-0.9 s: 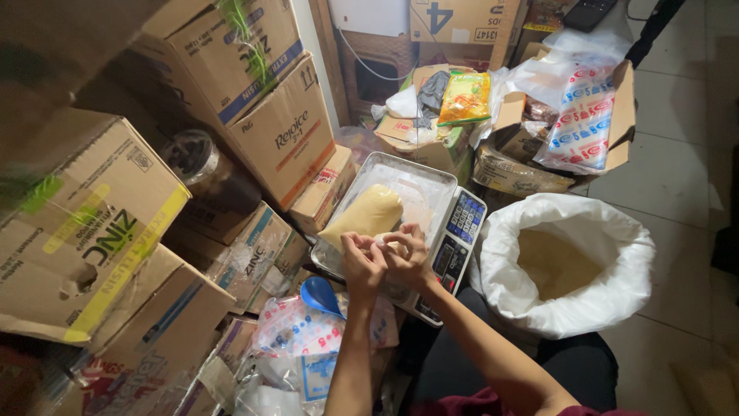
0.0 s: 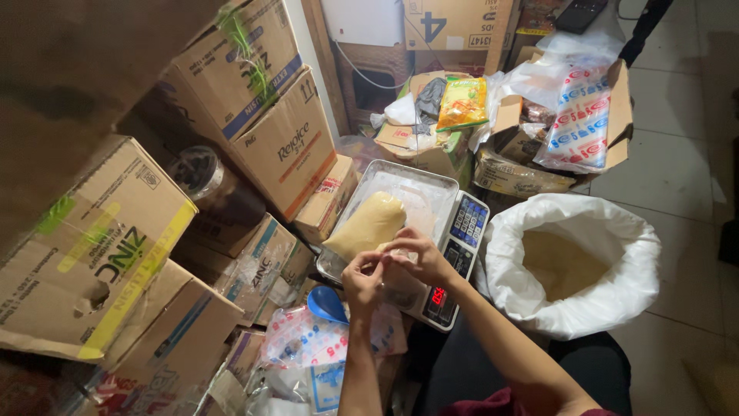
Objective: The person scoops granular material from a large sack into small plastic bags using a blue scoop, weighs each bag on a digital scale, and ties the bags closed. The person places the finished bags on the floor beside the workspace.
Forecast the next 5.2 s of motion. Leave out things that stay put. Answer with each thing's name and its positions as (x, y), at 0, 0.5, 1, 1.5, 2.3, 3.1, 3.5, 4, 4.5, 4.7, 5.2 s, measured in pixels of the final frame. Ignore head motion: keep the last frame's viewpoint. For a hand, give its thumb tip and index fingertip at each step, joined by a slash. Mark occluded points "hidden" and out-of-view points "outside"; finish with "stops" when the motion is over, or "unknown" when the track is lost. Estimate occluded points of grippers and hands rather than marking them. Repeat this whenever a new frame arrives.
small plastic bag of tan granules: (388, 253) (395, 255) (392, 255) (388, 251) (401, 266) (551, 340) outside outside outside outside outside
left hand: (387, 256)/(383, 255) (384, 248)/(382, 251) (391, 258)/(391, 249) (392, 263)/(391, 249) (396, 280)/(401, 271) (522, 281)/(532, 288) (635, 340)/(650, 348) (668, 391)/(664, 376) outside outside outside
right hand: (394, 259)/(388, 250) (388, 261)/(394, 258) (393, 258)/(388, 254) (393, 253)/(389, 254) (393, 282)/(396, 288) (615, 328)/(590, 304) outside/(635, 380) outside outside outside outside

